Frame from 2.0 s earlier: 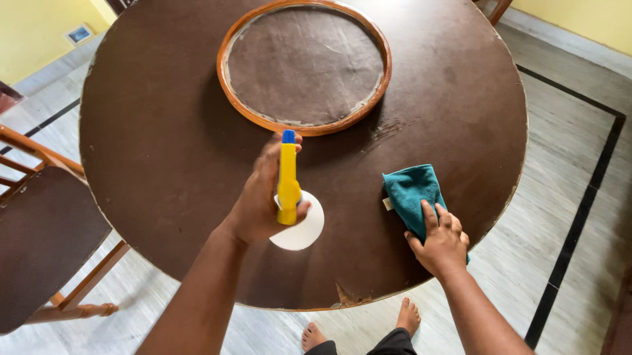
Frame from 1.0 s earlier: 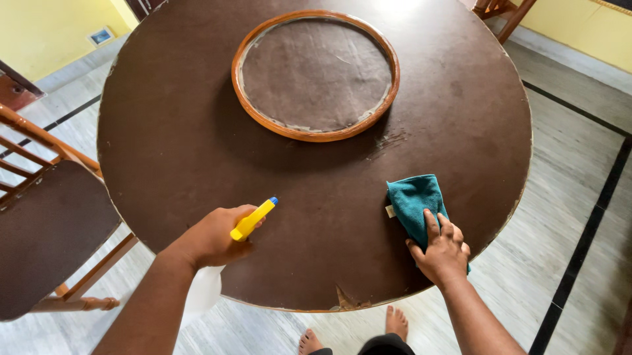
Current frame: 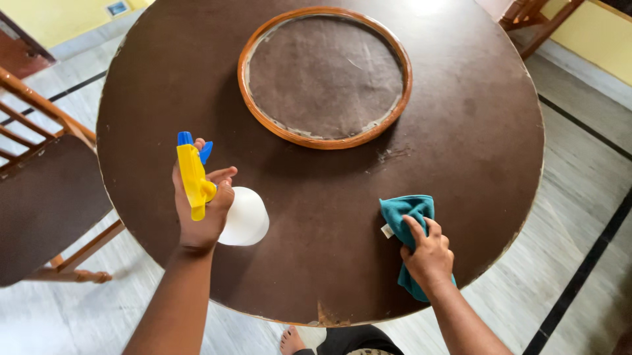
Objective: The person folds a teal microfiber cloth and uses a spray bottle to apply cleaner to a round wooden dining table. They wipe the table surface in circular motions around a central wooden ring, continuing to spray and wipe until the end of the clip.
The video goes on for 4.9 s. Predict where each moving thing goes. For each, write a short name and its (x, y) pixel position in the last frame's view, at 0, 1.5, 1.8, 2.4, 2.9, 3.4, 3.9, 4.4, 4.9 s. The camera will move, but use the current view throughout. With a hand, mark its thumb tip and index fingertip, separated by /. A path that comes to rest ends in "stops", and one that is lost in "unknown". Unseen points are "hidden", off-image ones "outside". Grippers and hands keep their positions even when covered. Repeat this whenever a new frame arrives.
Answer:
white spray bottle with yellow nozzle: (225, 202) (237, 201) (236, 202) (241, 198) (244, 198) (243, 201) (243, 201) (242, 201) (248, 202)
teal microfiber cloth: (415, 237) (337, 218) (414, 168) (486, 171) (416, 153) (351, 210) (423, 190) (460, 188) (404, 248)
left hand: (224, 183)/(191, 145) (237, 184)/(203, 149) (232, 186)/(199, 152) (234, 183)/(200, 152) (236, 184)/(202, 156) (235, 186)/(196, 159) (235, 186)/(200, 156) (234, 184)/(198, 157) (241, 187)/(202, 157)
right hand: (399, 249)/(404, 216) (341, 236)/(326, 217) (406, 184)/(405, 161) (475, 170)/(486, 147) (400, 164)/(398, 139) (341, 234)/(327, 212) (420, 211)/(411, 193) (437, 191)/(446, 164) (388, 272)/(376, 242)

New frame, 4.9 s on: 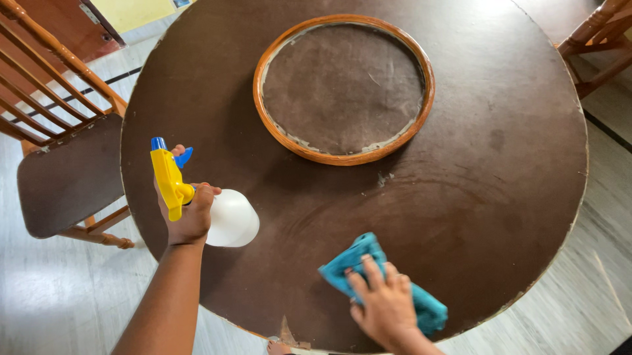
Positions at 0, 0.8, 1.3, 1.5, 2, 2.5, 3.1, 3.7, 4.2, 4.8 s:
white spray bottle with yellow nozzle: (212, 205) (205, 211) (203, 216) (203, 217) (210, 224) (209, 228) (207, 224) (172, 225) (118, 232) (89, 191)
teal microfiber cloth: (377, 282) (350, 261) (438, 227) (485, 236) (488, 245) (414, 288) (373, 303) (449, 312) (381, 294) (374, 288)
left hand: (205, 190)/(174, 155) (198, 193)/(169, 162) (197, 197)/(168, 168) (198, 199)/(169, 168) (206, 211)/(175, 175) (220, 214)/(185, 174) (220, 217)/(204, 163) (188, 221)/(197, 175) (161, 242)/(190, 221) (103, 150)/(132, 124)
right hand: (355, 303)/(348, 269) (336, 263)/(330, 243) (420, 219)/(429, 205) (470, 225)/(483, 208) (466, 240)/(482, 217) (393, 285)/(406, 259) (365, 308)/(368, 281) (438, 297)/(462, 281) (369, 284)/(390, 262) (354, 285)/(368, 257)

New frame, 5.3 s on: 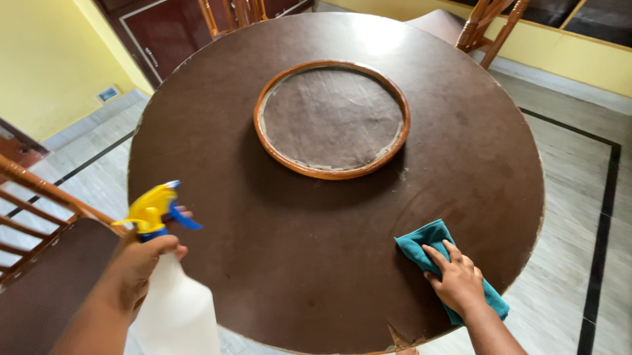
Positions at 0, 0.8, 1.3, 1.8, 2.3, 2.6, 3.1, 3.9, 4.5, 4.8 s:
white spray bottle with yellow nozzle: (172, 291) (223, 321) (270, 333) (276, 332) (266, 337) (271, 339) (259, 341) (249, 337) (246, 345) (257, 341)
left hand: (174, 244)/(176, 220) (245, 313)/(263, 282) (292, 324)/(303, 298) (298, 322)/(309, 298) (289, 322)/(289, 301) (293, 324)/(296, 310) (280, 331)/(289, 303) (266, 315)/(268, 302) (264, 326)/(272, 301) (274, 314)/(275, 292)

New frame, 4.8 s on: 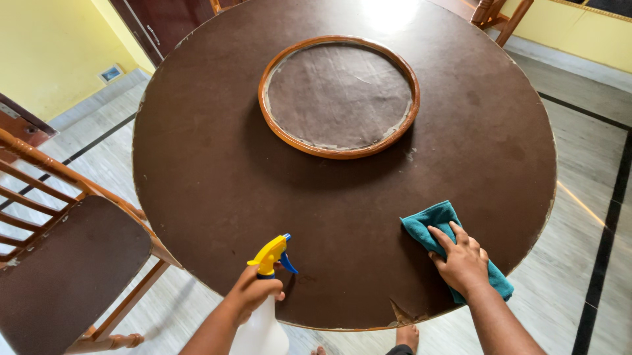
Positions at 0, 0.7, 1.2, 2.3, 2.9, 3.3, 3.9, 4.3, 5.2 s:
white spray bottle with yellow nozzle: (261, 312) (208, 238) (215, 225) (219, 236) (249, 279) (295, 320) (333, 332) (318, 268) (311, 264)
teal microfiber cloth: (450, 249) (433, 248) (313, 263) (460, 283) (531, 270) (490, 213) (480, 212) (486, 212) (392, 236)
left hand: (278, 287)/(279, 267) (214, 208)/(203, 201) (217, 208)/(193, 183) (223, 219)/(193, 191) (257, 269)/(242, 220) (314, 303)/(313, 248) (356, 303)/(349, 258) (318, 247)/(290, 211) (312, 249)/(271, 217)
right hand: (431, 255)/(432, 227) (420, 254)/(413, 227) (293, 289)/(273, 264) (451, 293)/(423, 283) (520, 255)/(496, 241) (491, 211)/(498, 185) (490, 236)/(485, 212) (486, 224)/(493, 197) (396, 288)/(389, 245)

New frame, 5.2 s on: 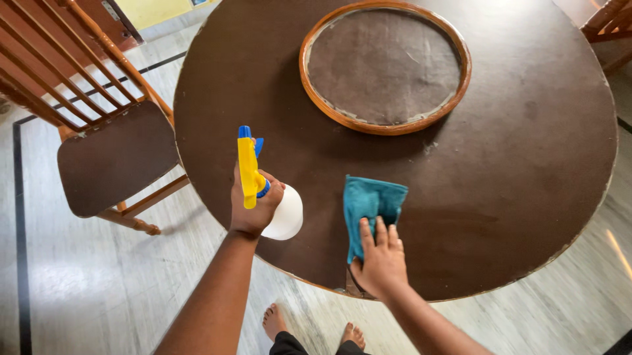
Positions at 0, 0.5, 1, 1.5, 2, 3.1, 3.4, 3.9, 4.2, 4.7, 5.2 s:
white spray bottle with yellow nozzle: (272, 199) (272, 200) (272, 206) (276, 204) (280, 199) (280, 183) (276, 158) (268, 129) (261, 123) (258, 124) (273, 123)
teal microfiber cloth: (372, 212) (336, 232) (384, 247) (476, 236) (516, 234) (495, 234) (465, 239) (391, 231) (338, 215) (312, 214) (416, 228)
left hand: (277, 186)/(251, 145) (280, 185)/(254, 149) (275, 191)/(251, 150) (277, 190)/(260, 156) (277, 187)/(248, 147) (280, 174)/(266, 141) (279, 157)/(275, 129) (281, 137)/(277, 92) (280, 131)/(278, 87) (282, 133)/(281, 97) (284, 142)/(283, 97)
right hand: (356, 259)/(367, 219) (332, 274)/(334, 241) (395, 292)/(390, 258) (480, 280)/(486, 249) (527, 222)/(541, 205) (471, 224)/(510, 219) (438, 227)/(477, 224) (369, 220)/(406, 214) (314, 211)/(348, 199) (279, 233)/(291, 201) (396, 242)/(412, 219)

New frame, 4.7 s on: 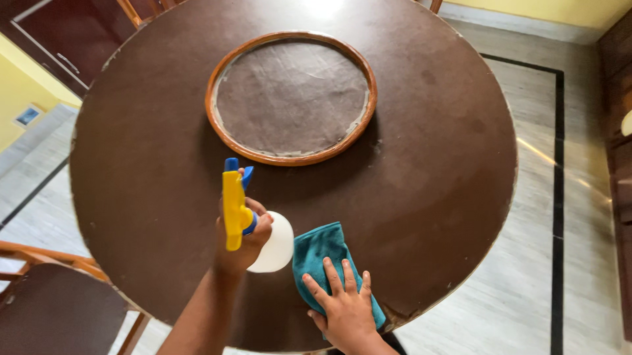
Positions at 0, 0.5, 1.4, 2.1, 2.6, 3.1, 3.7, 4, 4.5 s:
white spray bottle with yellow nozzle: (259, 231) (263, 242) (277, 215) (258, 237) (253, 250) (252, 263) (238, 238) stops
teal microfiber cloth: (331, 271) (420, 221) (453, 193) (455, 192) (456, 192) (455, 194) (412, 178) (372, 183) (401, 135)
left hand: (266, 217)/(246, 183) (271, 224)/(245, 181) (339, 191)/(339, 177) (316, 219)/(319, 199) (312, 242)/(312, 219) (320, 261)/(319, 214) (315, 241)/(309, 200) (310, 222)/(306, 182) (308, 214)/(306, 177)
right hand: (312, 313)/(304, 273) (412, 244)/(412, 215) (440, 212)/(446, 184) (440, 212)/(447, 184) (440, 211)/(448, 183) (437, 202)/(453, 176) (386, 187)/(396, 164) (358, 201)/(353, 174) (385, 145)/(387, 123)

